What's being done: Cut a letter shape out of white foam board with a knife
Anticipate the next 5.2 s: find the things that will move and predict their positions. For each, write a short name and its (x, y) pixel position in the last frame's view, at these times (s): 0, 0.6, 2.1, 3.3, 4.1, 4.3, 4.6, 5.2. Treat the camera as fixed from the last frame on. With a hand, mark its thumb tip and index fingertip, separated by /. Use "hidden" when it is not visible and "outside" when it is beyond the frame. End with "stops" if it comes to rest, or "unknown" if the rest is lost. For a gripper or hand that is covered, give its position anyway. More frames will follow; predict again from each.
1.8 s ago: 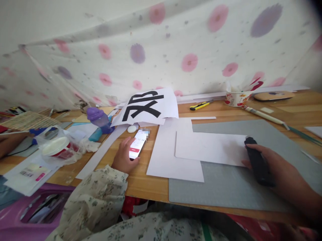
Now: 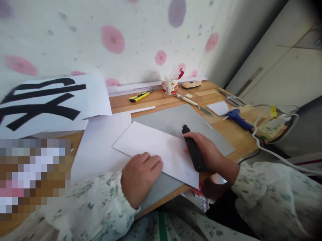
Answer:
white foam board: (157, 151) (162, 145) (162, 144) (162, 144) (162, 144) (162, 144) (161, 143) (169, 148)
black utility knife: (193, 149) (234, 190) (200, 177) (211, 195) (257, 196) (237, 167) (227, 152) (221, 125)
left hand: (157, 165)/(162, 164) (165, 182)/(168, 167) (160, 174)/(166, 166) (161, 180)/(167, 168) (162, 176)/(165, 170) (142, 147)/(142, 140) (135, 138)/(134, 125) (133, 158)/(134, 142)
right hand: (187, 148)/(184, 137) (202, 172)/(209, 160) (174, 160)/(175, 156) (181, 173)/(179, 168) (205, 178)/(205, 172) (203, 163)/(204, 163) (200, 153)/(202, 154) (200, 128)/(202, 129)

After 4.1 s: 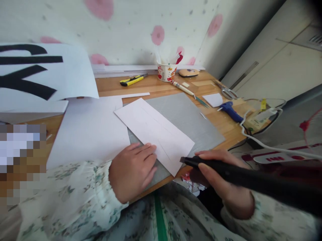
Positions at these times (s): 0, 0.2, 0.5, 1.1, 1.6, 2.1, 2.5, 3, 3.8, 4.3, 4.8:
white foam board: (154, 133) (154, 133) (153, 132) (162, 138) (162, 138) (148, 149) (164, 147) (164, 156) (161, 150) (165, 152) (167, 150)
black utility knife: (247, 179) (229, 154) (222, 140) (217, 115) (213, 113) (241, 118) (218, 114) (204, 115) (186, 113) (205, 104) (191, 117)
left hand: (155, 164)/(158, 158) (134, 134)/(134, 128) (126, 126)/(125, 112) (124, 146)/(125, 129) (151, 147)/(152, 122) (158, 144)/(149, 140) (169, 143)/(164, 136) (163, 144)/(163, 124) (154, 126)/(145, 114) (162, 163)/(168, 144) (165, 167)/(167, 147)
right hand: (198, 164)/(199, 159) (198, 151)/(198, 151) (195, 141)/(197, 142) (196, 117)/(198, 118) (196, 109)/(190, 111) (213, 125)/(213, 127) (203, 117)/(195, 118) (184, 124)/(183, 124) (177, 126)/(176, 123) (192, 102)/(183, 109) (169, 119)/(171, 118)

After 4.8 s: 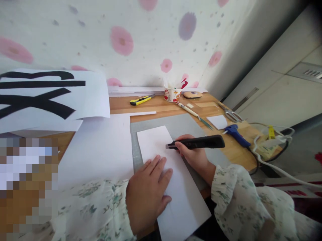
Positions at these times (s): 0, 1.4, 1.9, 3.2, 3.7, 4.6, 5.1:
black utility knife: (197, 143) (199, 148) (198, 149) (198, 150) (198, 149) (199, 153) (197, 154)
right hand: (175, 142)/(177, 141) (172, 147)/(172, 142) (173, 147)/(172, 142) (172, 147)/(171, 143) (172, 147)/(172, 143) (173, 149)/(173, 144) (173, 149)/(172, 146)

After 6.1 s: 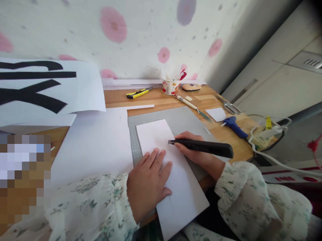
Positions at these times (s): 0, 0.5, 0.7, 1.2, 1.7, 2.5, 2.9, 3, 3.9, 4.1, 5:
black utility knife: (202, 146) (206, 149) (208, 150) (212, 155) (217, 160) (222, 167) (222, 174) (223, 176) (235, 201) (245, 215) (231, 214)
left hand: (169, 193)/(171, 164) (169, 192)/(171, 164) (168, 192)/(171, 164) (168, 191)/(171, 164) (168, 190)/(170, 164) (166, 188)/(170, 164) (167, 188)/(170, 163) (167, 188)/(170, 163) (166, 186)/(170, 163) (167, 186)/(170, 163) (166, 182)/(172, 169)
right hand: (176, 145)/(175, 141) (179, 146)/(178, 144) (181, 147)/(179, 146) (183, 151)/(182, 148) (185, 153)/(186, 152) (189, 157)/(189, 157) (189, 160)/(191, 161) (190, 162)/(192, 163) (196, 176)/(197, 176) (200, 184)/(201, 186) unknown

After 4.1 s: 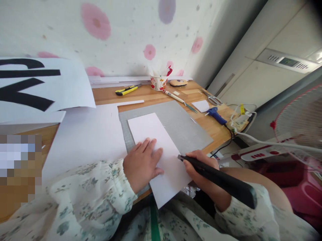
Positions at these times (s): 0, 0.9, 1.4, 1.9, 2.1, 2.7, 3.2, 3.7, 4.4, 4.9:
white foam board: (160, 156) (161, 157) (164, 146) (155, 139) (158, 139) (169, 147) (169, 148) (170, 148) (171, 152) (165, 163)
black utility knife: (218, 177) (218, 181) (218, 184) (189, 136) (185, 119) stops
narrow white foam offcut: hidden hidden hidden hidden hidden (185, 128) (187, 129) (189, 131) (189, 134) (181, 146)
left hand: (159, 169)/(161, 150) (158, 166)/(163, 154) (149, 139)/(140, 124) (157, 147)/(153, 136) (159, 150)/(156, 140) (164, 159)/(165, 146) (163, 162)/(167, 149) (165, 164)/(171, 151) (166, 166)/(175, 152) (156, 142)/(158, 127)

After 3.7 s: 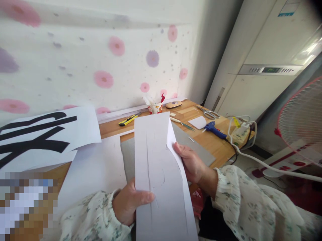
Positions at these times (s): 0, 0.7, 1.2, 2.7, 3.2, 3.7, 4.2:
white foam board: (160, 177) (161, 181) (158, 194) (156, 200) (159, 197) (162, 197) (156, 196)
narrow white foam offcut: (178, 157) (178, 161) (173, 174) (162, 171) (176, 178) (178, 177) (197, 158)
left hand: (157, 196)/(164, 179) (156, 197)/(168, 180) (148, 172)/(153, 155) (147, 180)/(154, 172) (148, 178)/(155, 161) (152, 174)/(154, 158) (148, 172)/(148, 167)
right hand: (172, 143)/(165, 154) (172, 145)/(164, 153) (161, 161)/(159, 162) (162, 159)/(148, 174) (167, 158)/(168, 168) (162, 160)/(168, 163) (179, 137)/(180, 137)

